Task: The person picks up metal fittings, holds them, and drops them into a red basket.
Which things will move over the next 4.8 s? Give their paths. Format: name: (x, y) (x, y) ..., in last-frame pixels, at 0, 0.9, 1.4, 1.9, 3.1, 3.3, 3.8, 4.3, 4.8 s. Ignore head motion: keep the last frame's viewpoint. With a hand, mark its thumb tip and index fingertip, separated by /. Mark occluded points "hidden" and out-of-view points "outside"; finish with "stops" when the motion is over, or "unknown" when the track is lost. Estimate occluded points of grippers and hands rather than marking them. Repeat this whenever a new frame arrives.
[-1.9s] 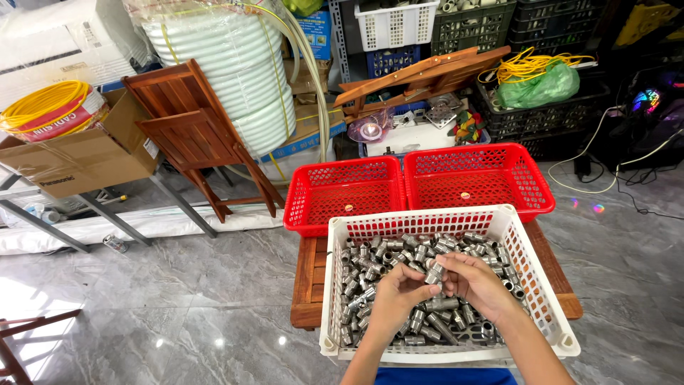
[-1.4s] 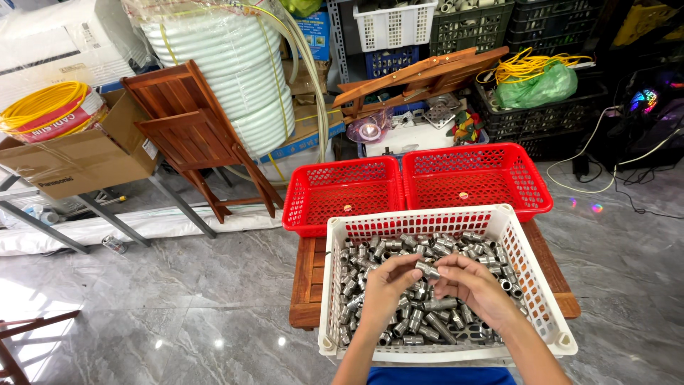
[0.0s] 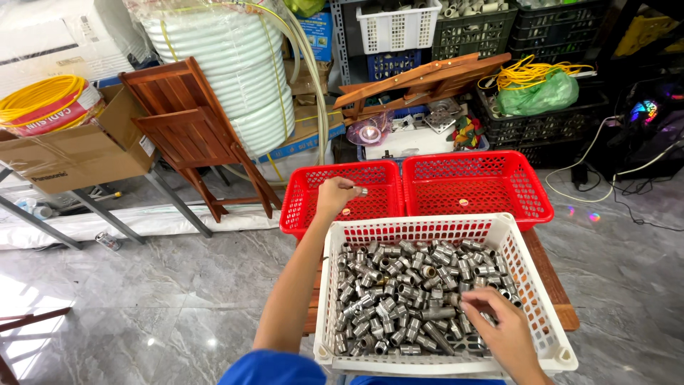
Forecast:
short steel pipe fitting: hidden hidden (478, 273) (456, 268) (420, 290) stops
left hand: (362, 188)/(354, 186) (340, 226)/(324, 221) (327, 189)/(327, 183) (398, 282)/(399, 265) (415, 296)/(419, 289) (417, 299)/(425, 295) (412, 295)/(427, 297) (413, 294)/(427, 298) (414, 297)/(414, 286)
right hand: (463, 309)/(459, 298) (490, 289)/(488, 283) (486, 280)/(479, 268) (456, 274)/(450, 263) (428, 285)/(418, 274) (428, 284)/(419, 276) (431, 282)/(423, 279) (431, 285)/(426, 283) (430, 289)/(425, 288)

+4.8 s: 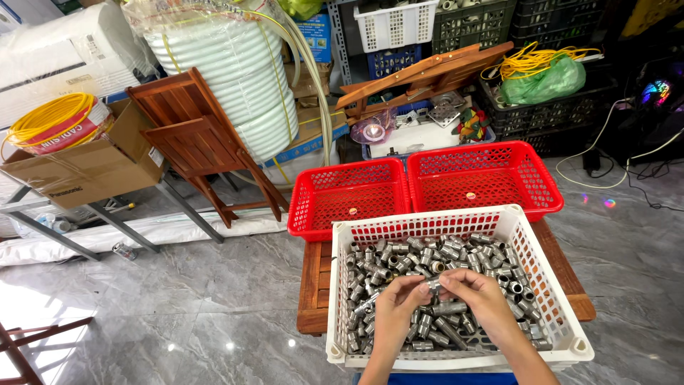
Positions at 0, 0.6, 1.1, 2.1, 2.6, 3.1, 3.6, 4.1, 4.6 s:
short steel pipe fitting: (433, 284) (406, 243) (353, 209) (337, 218) stops
steel tee fitting: hidden hidden (371, 274) (376, 275) (396, 257) (437, 268) (432, 267) (433, 262) (431, 260)
left hand: (427, 288)/(426, 278) (395, 247)/(398, 242) (349, 207)/(348, 212) (330, 199)/(329, 194) (377, 270)/(368, 250) (421, 277)/(416, 260) (414, 278)/(413, 263) (419, 272)/(414, 256) (412, 264)/(413, 261)
right hand: (442, 280)/(438, 280) (446, 280)/(440, 276) (483, 292)/(480, 288) (381, 277)/(389, 270) (406, 261)/(404, 255) (450, 271)/(442, 256) (447, 272)/(438, 256) (448, 252)/(442, 263) (446, 255)/(438, 251)

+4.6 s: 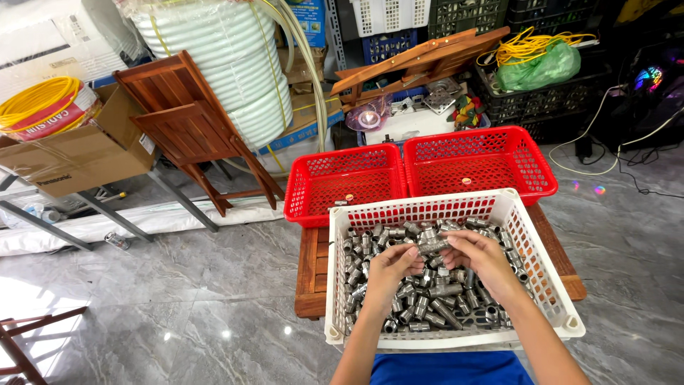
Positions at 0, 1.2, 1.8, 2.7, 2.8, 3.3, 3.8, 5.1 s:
steel tee fitting: (432, 245) (432, 251) (435, 248) (422, 270) (431, 276) (436, 291) (445, 260) (450, 193)
left hand: (415, 249)/(416, 246) (416, 246)/(423, 264) (436, 264)/(427, 257) (433, 273)/(429, 264) (445, 287)/(439, 275) (445, 304)/(435, 294) (438, 275)/(429, 264) (396, 314)/(388, 309)
right hand: (449, 239)/(440, 235) (449, 238)/(444, 244) (449, 239)/(437, 240) (432, 264)/(426, 257) (439, 264)/(431, 259) (450, 283)/(439, 284) (462, 251)/(453, 248) (456, 192)/(461, 194)

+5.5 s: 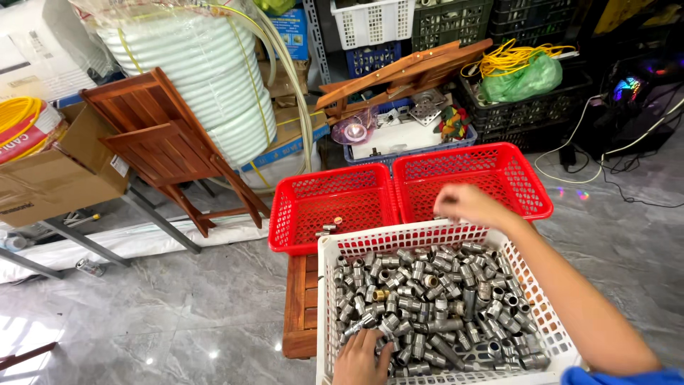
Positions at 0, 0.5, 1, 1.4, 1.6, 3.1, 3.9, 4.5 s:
short steel pipe fitting: hidden (436, 258) (436, 286) (421, 300) (423, 304) (417, 296) (335, 203) (322, 225)
left hand: (392, 343)/(383, 337) (389, 337)/(382, 334) (432, 312)/(420, 275) (409, 297)/(416, 302) (412, 298)/(427, 314) (426, 317)/(411, 278) (341, 206)/(332, 211) (337, 233)/(326, 227)
right hand: (437, 210)/(436, 214) (434, 267)/(431, 255) (442, 288)/(439, 282) (431, 301)/(425, 292) (429, 296)/(426, 293) (428, 310)/(426, 298) (469, 292)/(463, 281) (441, 284)/(444, 276)

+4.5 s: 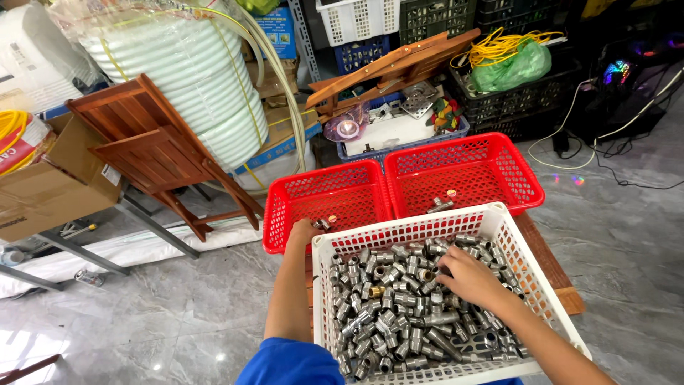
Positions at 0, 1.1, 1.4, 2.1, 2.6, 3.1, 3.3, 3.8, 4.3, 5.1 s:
short steel pipe fitting: (316, 225) (306, 234) stops
short steel pipe fitting: (444, 267) (425, 297) (423, 296) (419, 295) (424, 291) (417, 291) (415, 293) (372, 232) (324, 226) (301, 225)
left hand: (331, 232)/(320, 226) (421, 309)/(420, 281) (424, 312)/(417, 277) (410, 298)/(410, 282) (421, 304)/(419, 277) (405, 295)/(412, 281) (404, 293)/(411, 284) (369, 237)/(369, 229) (322, 223)/(316, 222) (336, 230)/(338, 215)
right hand: (436, 278)/(440, 270) (425, 295)/(421, 282) (432, 294)/(422, 272) (432, 296)/(424, 281) (432, 302)/(425, 280) (429, 293)/(425, 285) (426, 291)/(422, 288) (443, 297)/(436, 291) (492, 293)/(490, 283) (450, 269)/(454, 265)

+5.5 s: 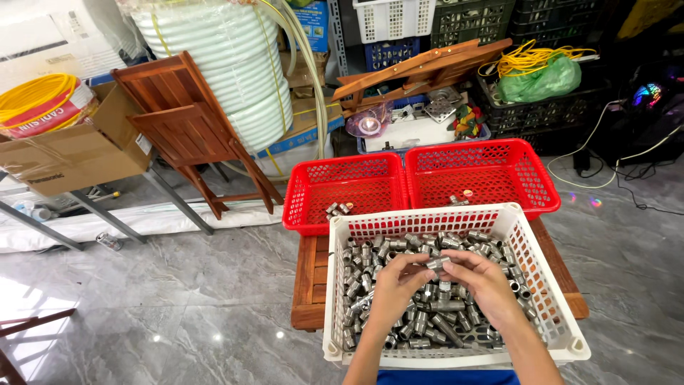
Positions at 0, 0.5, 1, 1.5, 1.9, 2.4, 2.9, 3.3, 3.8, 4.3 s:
short steel pipe fitting: (438, 263) (426, 271) (430, 274) (423, 266) (431, 268) (435, 269) (358, 189) (342, 209) (328, 201) (328, 201)
steel tee fitting: (447, 306) (447, 306) (447, 306) (447, 306) (447, 306) (447, 306) (447, 306) (447, 306) (441, 301) (428, 267)
left hand: (432, 275)/(429, 257) (423, 278)/(422, 264) (436, 283)/(430, 269) (421, 273)/(418, 251) (426, 278)/(424, 263) (432, 281)/(431, 272) (361, 193)/(354, 188) (335, 206)/(328, 205) (338, 179)/(332, 173) (433, 285)/(420, 261)
right hand: (445, 269)/(440, 251) (440, 272)/(430, 257) (435, 268)/(429, 264) (437, 272)/(429, 262) (443, 263)/(434, 255) (439, 262)/(431, 255) (468, 272)/(463, 259) (452, 294)/(448, 287) (440, 304)/(437, 299) (437, 267)/(434, 256)

